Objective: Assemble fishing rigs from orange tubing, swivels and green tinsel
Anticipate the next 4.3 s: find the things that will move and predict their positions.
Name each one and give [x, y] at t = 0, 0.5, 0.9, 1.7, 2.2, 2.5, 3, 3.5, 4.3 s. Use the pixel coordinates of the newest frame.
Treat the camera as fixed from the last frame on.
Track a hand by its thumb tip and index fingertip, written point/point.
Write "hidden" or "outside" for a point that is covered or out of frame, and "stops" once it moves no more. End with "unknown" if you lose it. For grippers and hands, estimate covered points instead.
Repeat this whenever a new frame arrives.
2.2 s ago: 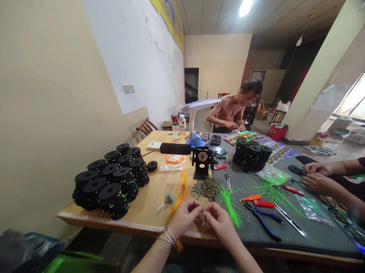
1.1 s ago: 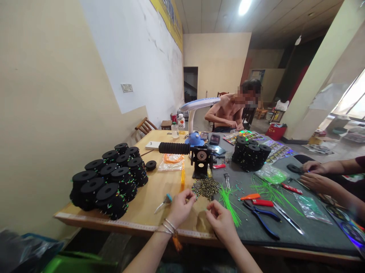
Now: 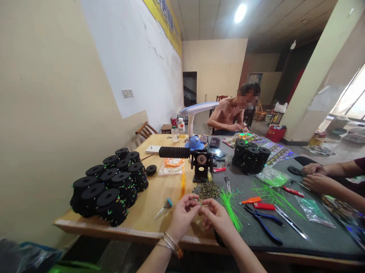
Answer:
thin fishing line with swivel: [200, 204] [202, 210] [203, 212] [202, 213] [199, 212] [199, 211] [198, 210] [197, 212] [194, 208]
left hand: [201, 206]/[198, 199] [202, 212]/[201, 207] [199, 213]/[199, 216] [202, 212]/[202, 215] [200, 210]/[200, 216] [201, 208]/[198, 214] [201, 208]/[197, 213] [200, 209]/[196, 214] [196, 207]/[193, 209]
right hand: [201, 207]/[202, 205] [203, 210]/[206, 214] [211, 211]/[207, 212] [203, 212]/[205, 218] [203, 209]/[203, 217] [202, 211]/[202, 213] [200, 211]/[200, 215] [200, 214]/[201, 218] [252, 201]/[251, 204]

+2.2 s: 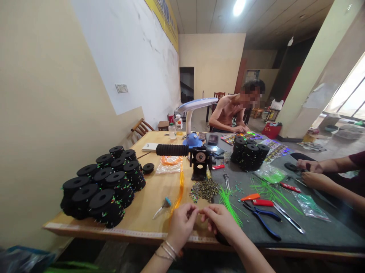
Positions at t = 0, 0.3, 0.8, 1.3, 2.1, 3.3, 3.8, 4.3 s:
orange-handled needle tool: [251, 197] [251, 197] [251, 197] [251, 197] [248, 200] [200, 210] [201, 211] [202, 208]
thin fishing line with swivel: [198, 211] [199, 209] [198, 209] [197, 211] [194, 206] [194, 204] [196, 205] [197, 204]
left hand: [200, 209]/[200, 215] [200, 207]/[197, 213] [201, 207]/[196, 212] [200, 208]/[196, 213] [196, 206]/[192, 208] [195, 203]/[192, 208] [197, 203]/[194, 209] [199, 204]/[194, 211]
right hand: [203, 207]/[202, 215] [201, 209]/[202, 212] [199, 209]/[200, 213] [200, 212]/[200, 217] [251, 198]/[250, 201] [202, 211]/[198, 206] [202, 213]/[197, 211] [204, 210]/[198, 205]

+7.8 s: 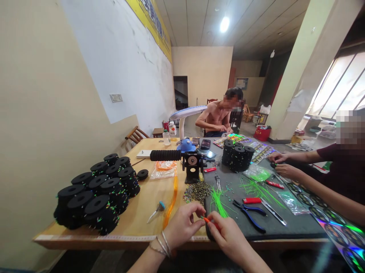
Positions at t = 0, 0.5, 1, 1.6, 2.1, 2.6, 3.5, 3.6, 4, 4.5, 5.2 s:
orange-handled needle tool: [209, 221] [207, 227] [206, 223] [228, 209] stops
blue-handled pliers: [249, 212] [249, 212] [249, 212] [249, 212] [246, 208] [208, 227] [210, 223] [210, 222] [211, 221] [223, 235] [251, 215]
thin fishing line with swivel: [203, 218] [202, 224] [200, 220] [197, 220] [197, 219] [194, 215] [197, 222] [197, 223] [199, 222] [206, 221] [199, 222]
left hand: [205, 221]/[206, 218] [201, 224]/[201, 227] [200, 219]/[197, 224] [200, 220]/[196, 224] [197, 218]/[194, 223] [195, 214]/[192, 220] [199, 223]/[197, 226] [198, 224]/[197, 228] [199, 223]/[198, 228] [206, 223]/[207, 220] [200, 221]/[197, 225]
right hand: [208, 223]/[207, 227] [208, 228]/[209, 234] [207, 222]/[208, 231] [241, 206]/[237, 199] [247, 215]/[249, 204] [212, 240]/[209, 227] [210, 227]/[211, 228] [210, 227]/[211, 228] [210, 226]/[211, 225] [220, 241]/[219, 237] [250, 219]/[251, 210]

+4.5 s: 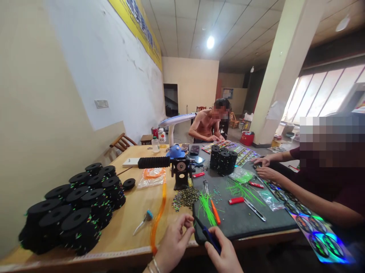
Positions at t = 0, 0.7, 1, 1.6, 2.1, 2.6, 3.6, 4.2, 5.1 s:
blue-handled pliers: [208, 235] [234, 215] [237, 213] stops
silver thread snips: [255, 210] [255, 210] [250, 206] [222, 208] [185, 223] [186, 222] [226, 211] [229, 217] [229, 217]
red lighter: [237, 200] [237, 200] [237, 200] [237, 200] [237, 200] [237, 200] [237, 200] [230, 198] hidden
thin fishing line with swivel: [193, 224] [186, 227] [184, 225] [180, 219] [181, 222] [183, 221] [184, 222] [184, 218] [189, 212]
left hand: [193, 227]/[194, 224] [188, 226]/[185, 231] [185, 223]/[182, 227] [181, 217]/[178, 222] [183, 219]/[181, 225] [184, 220]/[182, 225] [184, 221]/[183, 226] [187, 217]/[184, 224] [188, 212]/[188, 219]
right hand: [206, 244]/[206, 240] [235, 219]/[235, 210] [252, 210]/[250, 210] [218, 215]/[219, 216] [186, 227]/[188, 232] [187, 225]/[190, 234] [224, 210]/[228, 216] [232, 198]/[231, 201] unknown

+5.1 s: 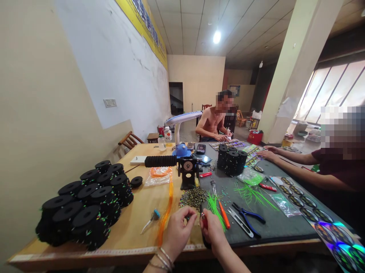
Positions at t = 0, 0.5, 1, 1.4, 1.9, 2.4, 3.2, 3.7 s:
red lighter: hidden hidden [203, 218] [203, 218] [206, 219] [220, 207] [222, 183] [223, 184]
thin fishing line with swivel: [197, 214] [197, 213] [197, 214] [197, 214] [196, 218] [194, 217] [193, 218] [188, 214]
left hand: [196, 214]/[196, 221] [196, 214]/[197, 221] [196, 214]/[196, 220] [196, 214]/[196, 221] [195, 217]/[194, 225] [192, 215]/[193, 221] [193, 214]/[189, 207] [192, 216]/[188, 205]

